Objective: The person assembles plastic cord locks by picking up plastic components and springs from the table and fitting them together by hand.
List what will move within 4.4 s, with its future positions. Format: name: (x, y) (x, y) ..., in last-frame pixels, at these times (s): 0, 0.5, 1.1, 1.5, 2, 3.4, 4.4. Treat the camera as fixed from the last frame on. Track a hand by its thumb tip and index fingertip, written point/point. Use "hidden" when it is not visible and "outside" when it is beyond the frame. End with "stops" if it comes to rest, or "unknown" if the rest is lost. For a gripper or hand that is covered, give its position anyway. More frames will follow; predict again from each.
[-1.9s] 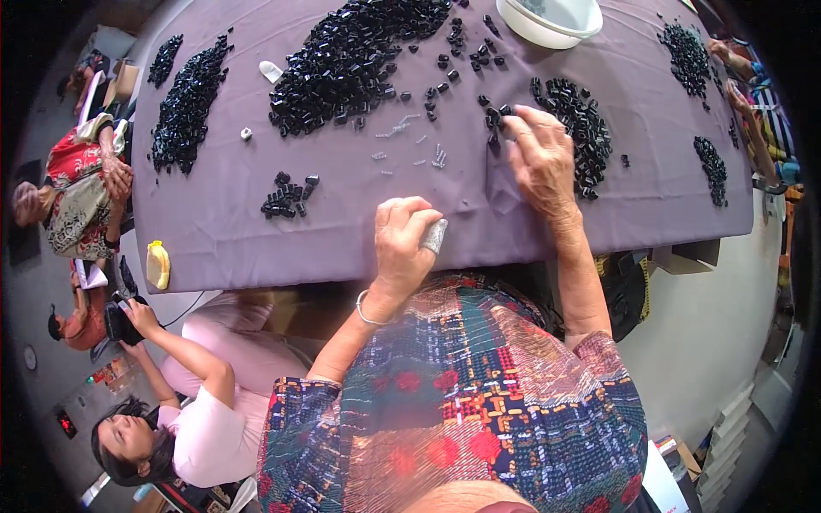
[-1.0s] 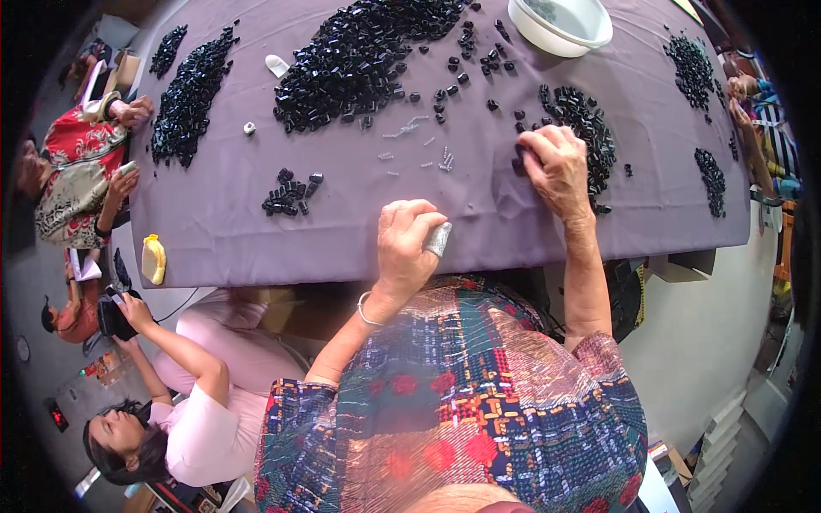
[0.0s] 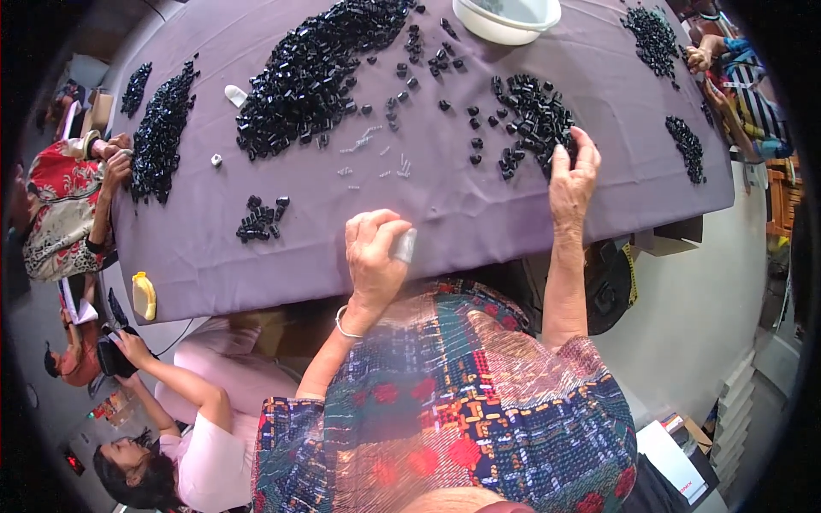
right hand: (559, 148)/(573, 129) (507, 104)/(514, 83) (483, 103)/(492, 79) (518, 132)/(519, 116) (560, 110)/(559, 103) (533, 99)/(536, 95) (527, 111)/(527, 102)

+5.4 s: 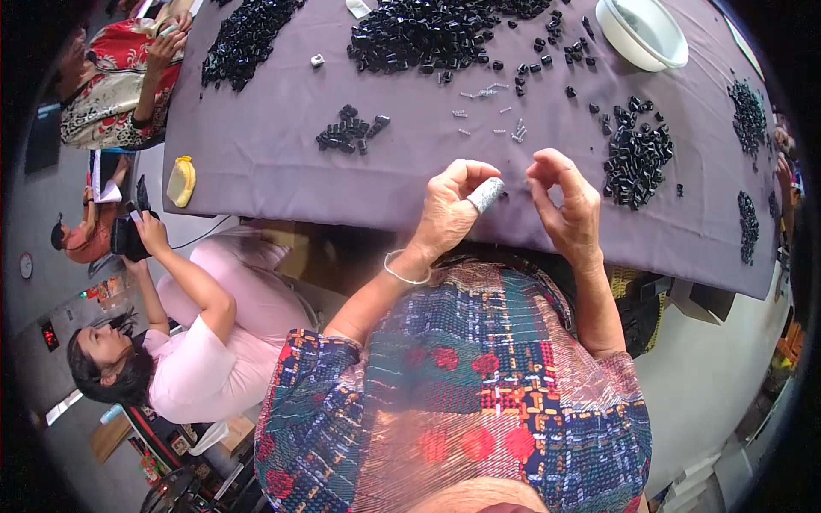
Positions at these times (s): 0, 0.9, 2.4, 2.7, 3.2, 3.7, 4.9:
black cord lock plunger: (504, 195) (504, 196) (480, 173) (486, 177) (503, 190) (502, 197) (499, 190)
small metal spring: hidden hidden (508, 116) (507, 173) (507, 194) (504, 197) (504, 190)
left hand: (499, 191)/(497, 177) (495, 200)/(497, 192) (468, 176)/(474, 173) (474, 179)/(479, 174) (496, 196)/(498, 188) (493, 202)/(498, 193) (486, 192)/(494, 190)
right hand: (530, 184)/(535, 157) (507, 204)/(509, 194) (514, 131)/(512, 125) (515, 170)/(515, 164) (517, 197)/(517, 189) (511, 202)/(512, 194) (584, 107)/(587, 98)

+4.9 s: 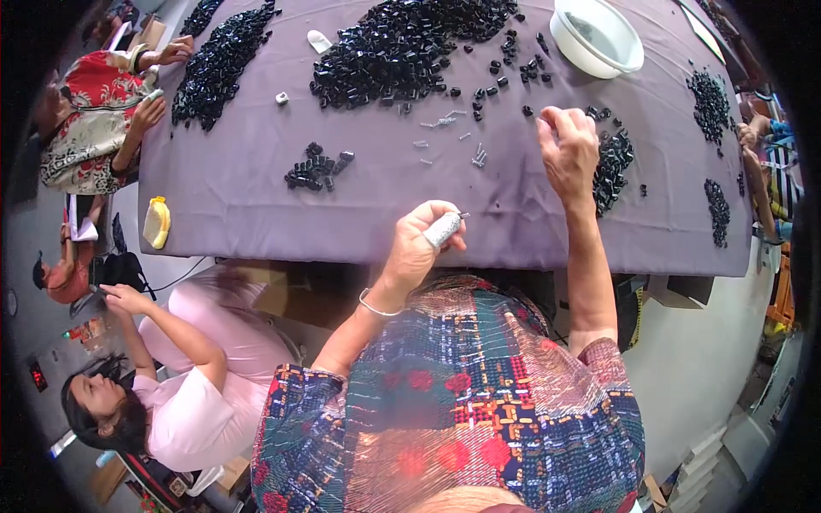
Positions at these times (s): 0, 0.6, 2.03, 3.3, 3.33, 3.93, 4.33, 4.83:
black cord lock plunger: (460, 215) (464, 215) (468, 215) (475, 225) (475, 224) (472, 233) (466, 230) hidden
black cord lock housing: (543, 118) (523, 157) (479, 210) (478, 224) (479, 224) (475, 236) (469, 234) hidden
left hand: (448, 219)/(456, 215) (455, 220)/(459, 214) (463, 218)/(464, 214) (465, 224)/(474, 225) (464, 224)/(473, 225) (464, 224)/(464, 236) (459, 219)/(463, 232) (356, 161)/(347, 163)
right hand: (539, 124)/(541, 114) (525, 163)/(524, 150) (486, 220)/(486, 202) (479, 236)/(476, 215) (478, 236)/(475, 215) (464, 242)/(473, 226) (458, 240)/(472, 230) (502, 114)/(494, 87)

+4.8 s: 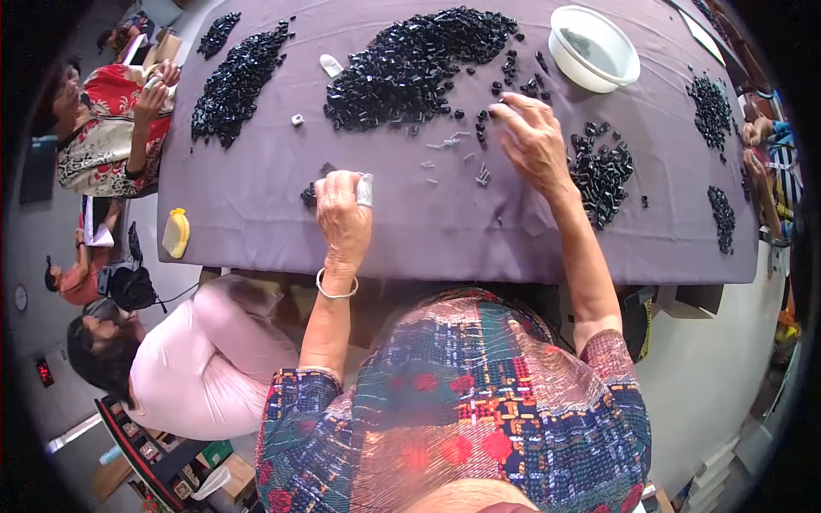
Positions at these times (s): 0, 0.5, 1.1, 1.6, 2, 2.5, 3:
black cord lock plunger: (480, 126) (516, 159) (515, 155) (490, 216) (477, 227) (458, 232) (446, 224)
black cord lock plunger: (481, 136) (513, 166) (503, 182) (503, 182) (503, 182) (503, 182) hidden
left hand: (367, 179)/(359, 180) (354, 184)/(344, 176) (453, 236)/(452, 226) (470, 230)/(467, 215) (472, 241)/(471, 224) (444, 232)/(449, 224) (436, 228)/(441, 218)
right hand: (505, 134)/(497, 108) (532, 179)/(523, 160) (517, 162)/(519, 149) (495, 223)/(492, 208) (481, 235)/(478, 223) (485, 224)/(483, 213) (491, 184)/(492, 178)

